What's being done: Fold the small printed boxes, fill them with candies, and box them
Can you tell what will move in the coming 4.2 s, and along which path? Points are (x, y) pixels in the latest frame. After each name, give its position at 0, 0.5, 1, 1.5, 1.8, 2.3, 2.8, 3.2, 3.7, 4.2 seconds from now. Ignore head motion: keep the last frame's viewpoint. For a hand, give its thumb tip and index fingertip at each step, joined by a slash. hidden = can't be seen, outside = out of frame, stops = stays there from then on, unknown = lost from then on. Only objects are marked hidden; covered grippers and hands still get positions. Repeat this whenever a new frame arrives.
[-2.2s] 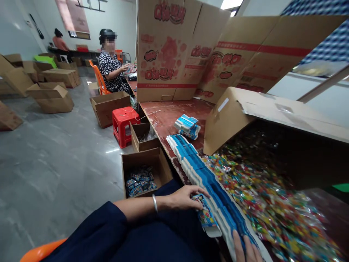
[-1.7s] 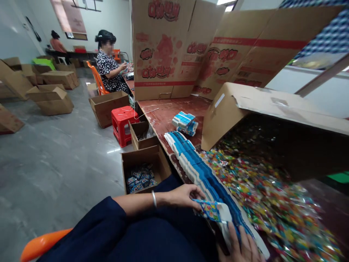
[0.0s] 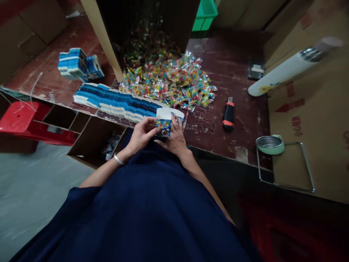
small blue printed candy box: (163, 126) (162, 128) (156, 129) (162, 124) (158, 120) (157, 125) (157, 125) (155, 127) (153, 129) hidden
clear packet of colorful candies: hidden hidden (195, 99) (169, 111) hidden hidden hidden hidden hidden hidden
left hand: (163, 127)/(159, 121) (161, 130)/(159, 125) (156, 129)/(152, 118) (161, 127)/(159, 112) (158, 123)/(156, 110) (159, 125)/(151, 116) (157, 129)/(154, 115) (156, 127)/(156, 114) (156, 126)/(155, 120) (114, 124)/(112, 112)
right hand: (159, 137)/(160, 120) (163, 127)/(168, 122) (197, 99)/(196, 101) (173, 108)/(173, 108) (162, 115)/(159, 109) (159, 116)/(161, 113) (156, 114)/(160, 116) (156, 115)/(160, 117) (155, 121)/(156, 123) (174, 136)/(176, 126)

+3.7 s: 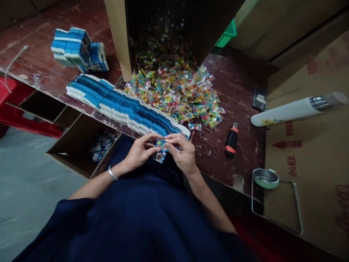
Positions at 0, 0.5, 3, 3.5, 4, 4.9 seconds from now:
small blue printed candy box: hidden (182, 143) (165, 143) (164, 166) (157, 148) (162, 148)
left hand: (164, 148)/(163, 139) (113, 135)/(113, 119) unknown
right hand: (165, 143)/(164, 144) (177, 156)/(181, 145) (169, 164)/(174, 154) (180, 156)/(174, 159) (157, 166)/(161, 138) (197, 130)/(198, 127)

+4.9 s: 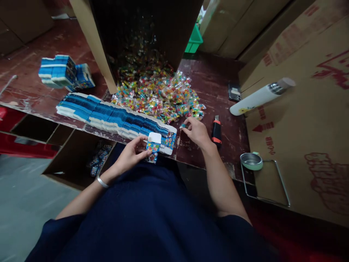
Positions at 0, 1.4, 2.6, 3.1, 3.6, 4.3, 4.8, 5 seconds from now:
small blue printed candy box: (153, 149) (158, 151) (97, 154) hidden hidden hidden hidden hidden
small blue printed candy box: hidden hidden (171, 140) (171, 136) (150, 146) (143, 144) (140, 153) (139, 154)
left hand: (153, 152)/(151, 142) (158, 155)/(155, 143) (100, 150)/(101, 142) (147, 160)/(146, 159) (151, 148)/(158, 139) (143, 147)/(135, 133) (140, 152)/(136, 144) (139, 152)/(132, 143)
right hand: (183, 128)/(183, 125) (159, 144)/(162, 144) (168, 149)/(171, 132) (175, 149)/(171, 147) (151, 165)/(152, 145) (146, 142)/(149, 140) (143, 142)/(144, 145) (139, 144)/(144, 139)

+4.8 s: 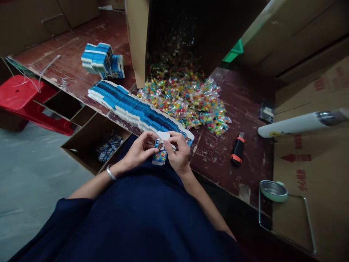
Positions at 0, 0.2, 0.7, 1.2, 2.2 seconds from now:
small blue printed candy box: (160, 151) (160, 151) (159, 154) (161, 154) (175, 150)
left hand: (162, 149)/(158, 141) (161, 150)/(154, 139) (159, 152)/(160, 136) (161, 151)/(158, 143) (176, 154)/(172, 146)
right hand: (165, 141)/(166, 144) (163, 142)/(167, 138) (161, 139)/(167, 142) (157, 166)/(161, 143) (218, 132)/(217, 134)

